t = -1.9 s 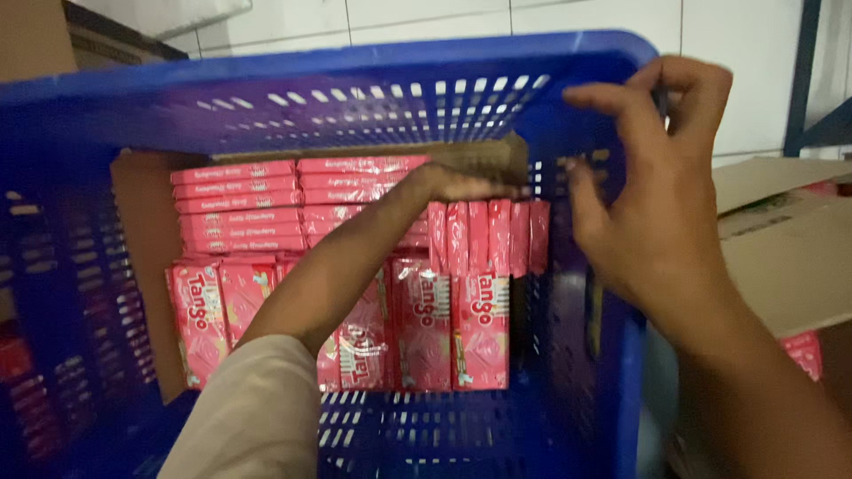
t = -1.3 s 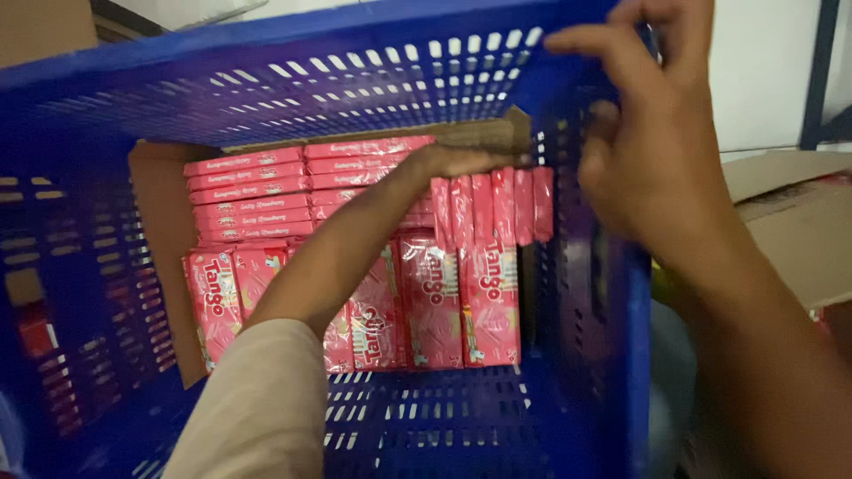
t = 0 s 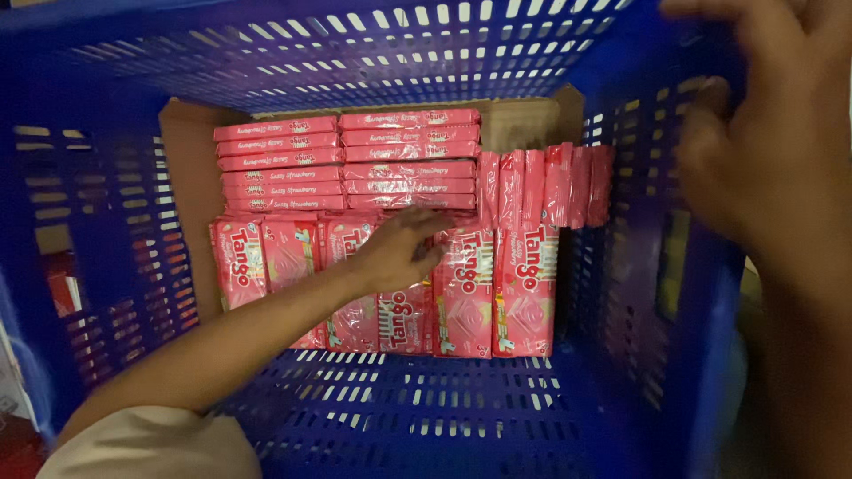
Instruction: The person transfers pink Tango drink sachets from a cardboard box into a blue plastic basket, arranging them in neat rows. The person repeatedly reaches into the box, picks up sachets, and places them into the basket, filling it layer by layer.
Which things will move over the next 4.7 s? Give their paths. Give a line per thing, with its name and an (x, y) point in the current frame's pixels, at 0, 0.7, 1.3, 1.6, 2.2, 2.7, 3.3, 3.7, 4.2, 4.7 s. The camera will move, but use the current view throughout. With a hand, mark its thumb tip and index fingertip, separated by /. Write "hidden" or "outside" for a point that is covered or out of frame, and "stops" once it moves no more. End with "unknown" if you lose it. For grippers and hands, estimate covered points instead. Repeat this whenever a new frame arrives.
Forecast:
left hand: (442, 255)/(455, 230) (445, 241)/(444, 234) (457, 150)/(464, 121) (449, 150)/(455, 117) (438, 152)/(418, 113) (408, 155)/(392, 121) (318, 132)/(301, 133) (457, 142)/(454, 105) (463, 132)/(474, 121) (598, 185)/(602, 146)
right hand: (725, 105)/(679, 8) (732, 112)/(677, 9) (722, 128)/(673, 22) (721, 125)/(676, 23) (741, 115)/(679, 18) (746, 121)/(679, 21) (745, 116)/(684, 20) (749, 128)/(678, 29) (762, 122)/(683, 28) outside

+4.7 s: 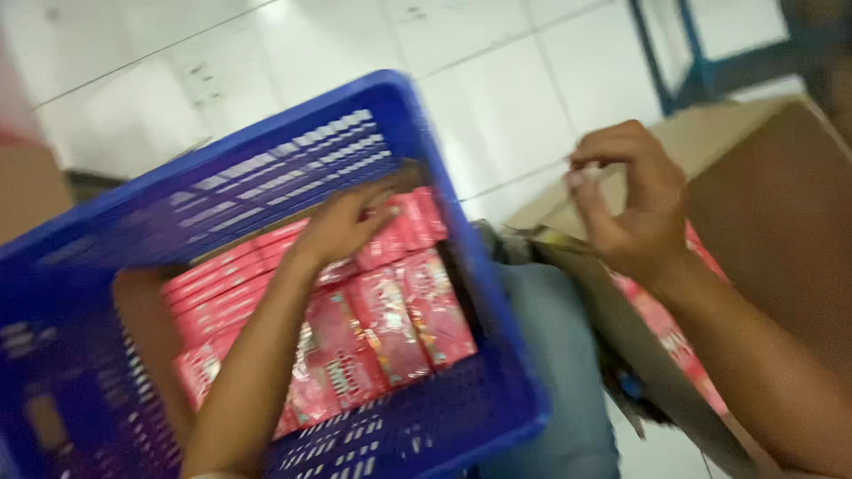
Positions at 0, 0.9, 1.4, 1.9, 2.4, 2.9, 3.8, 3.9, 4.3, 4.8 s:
bundle of pink Tango packs: hidden (648, 256) (721, 268) (506, 139) (309, 164) (360, 175) (364, 182) (387, 184) (394, 182) (398, 184)
left hand: (399, 215)/(403, 191) (416, 290)/(411, 263) (361, 312)/(359, 277) (381, 258)/(369, 212) (379, 255)/(370, 216) (336, 211)/(338, 182) (368, 191)/(369, 177) (353, 179)/(369, 204) (357, 168)/(368, 178) (370, 173)/(395, 182)
right hand: (577, 173)/(580, 167) (668, 255)/(703, 230) (747, 295)/(766, 267) (581, 255)/(560, 65) (359, 202)/(288, 133) (368, 158)/(352, 156) (355, 162)/(328, 141) (341, 131)/(313, 117) (348, 85)/(330, 84) (347, 90)/(332, 85)

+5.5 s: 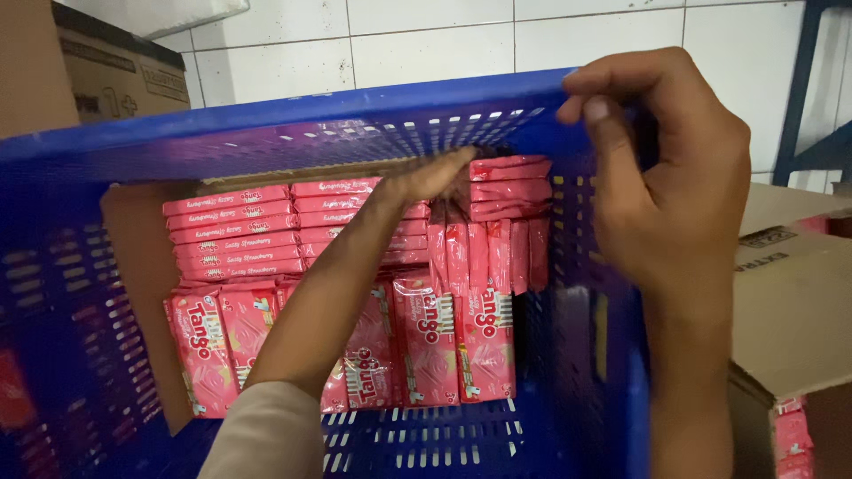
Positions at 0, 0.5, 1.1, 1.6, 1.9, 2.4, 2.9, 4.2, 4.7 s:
bundle of pink Tango packs: (506, 186) (503, 179) (495, 175) (469, 178) (450, 179) (501, 178) (518, 183) (507, 183) (509, 185)
left hand: (474, 152)/(472, 210) (502, 216)/(511, 152) (490, 196)/(491, 149) (465, 202)/(448, 157) (443, 205)/(419, 165) (484, 181)/(508, 159) (508, 177)/(512, 187) (473, 151)/(468, 146) (461, 152)/(467, 151)
right hand: (602, 102)/(580, 90) (592, 106)/(568, 90) (591, 104)/(568, 87) (593, 103)/(568, 87) (595, 102)/(566, 88) (594, 103)/(566, 93) (590, 110)/(565, 94) (626, 98)/(593, 50) (645, 95)/(590, 61)

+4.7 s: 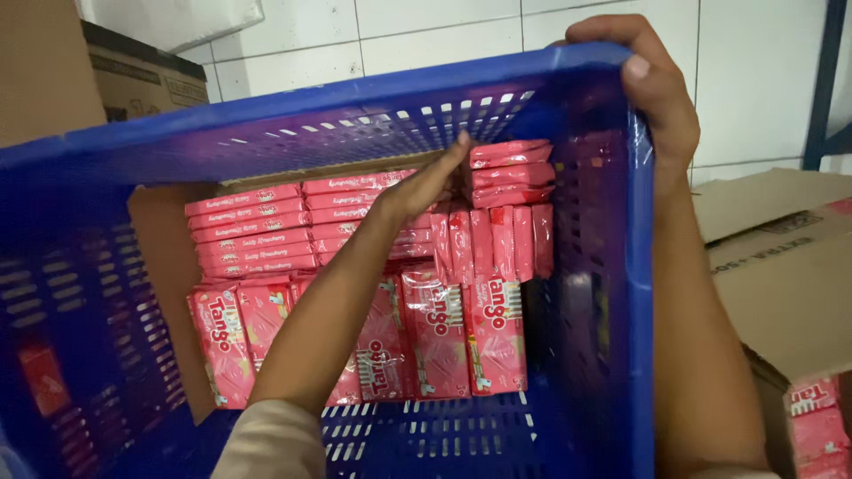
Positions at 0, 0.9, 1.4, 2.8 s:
left hand: (460, 142)/(471, 144) (474, 147)/(501, 177) (451, 145)/(437, 191) outside
right hand: (630, 69)/(579, 41) (632, 71)/(580, 48) (631, 78)/(587, 49) (792, 478)/outside

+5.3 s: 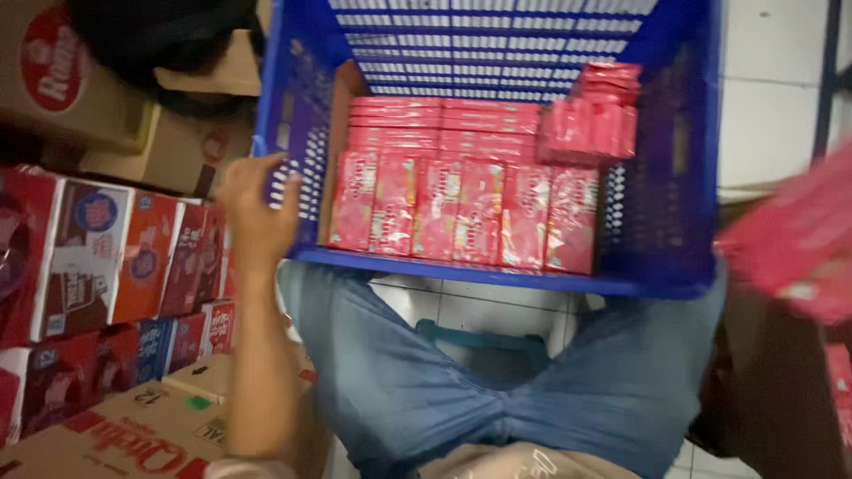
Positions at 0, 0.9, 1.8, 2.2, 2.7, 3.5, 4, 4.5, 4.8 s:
bundle of pink Tango packs: (793, 239) (396, 114) (390, 129) (390, 137) (387, 137) (390, 128) (381, 138) (379, 132) (394, 131)
left hand: (299, 186)/(288, 165) (291, 195)/(292, 173) (284, 197)/(288, 176) (285, 195)/(287, 173) (283, 194)/(286, 173) (283, 194)/(286, 172) (284, 195)/(288, 174) (287, 195)/(288, 179) (302, 186)/(288, 179)
right hand: outside/(808, 77) (392, 84)/(400, 107) (383, 121)/(386, 97) (378, 138)/(376, 114) (360, 145)/(350, 111) (376, 144)/(367, 98) (361, 147)/(364, 118) (352, 144)/(356, 113) (417, 140)/(415, 112)

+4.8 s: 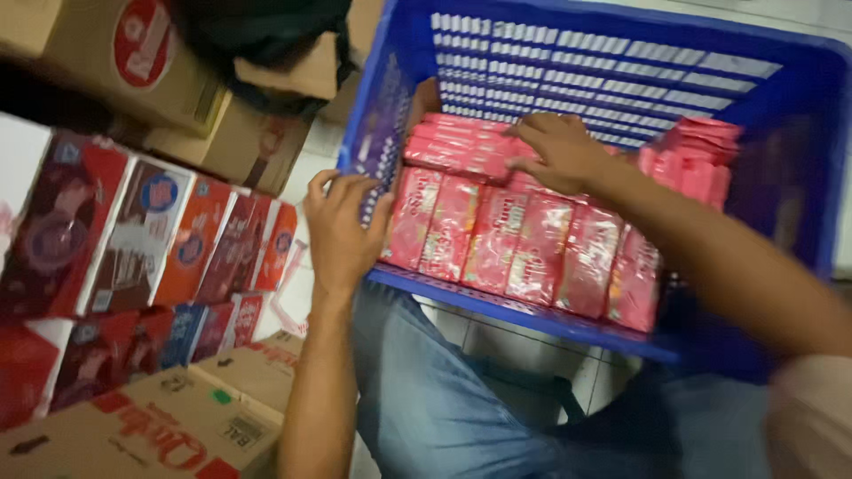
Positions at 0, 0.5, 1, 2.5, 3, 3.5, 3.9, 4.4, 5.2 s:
bundle of pink Tango packs: hidden hidden outside outside outside (640, 158) (504, 103) (462, 113) (462, 106)
left hand: (391, 203)/(377, 193) outside outside outside unknown
right hand: (509, 170)/(508, 140) outside outside outside outside (648, 195)/(688, 119) (489, 125)/(510, 82) (439, 130)/(452, 93) (486, 148)/(484, 113)

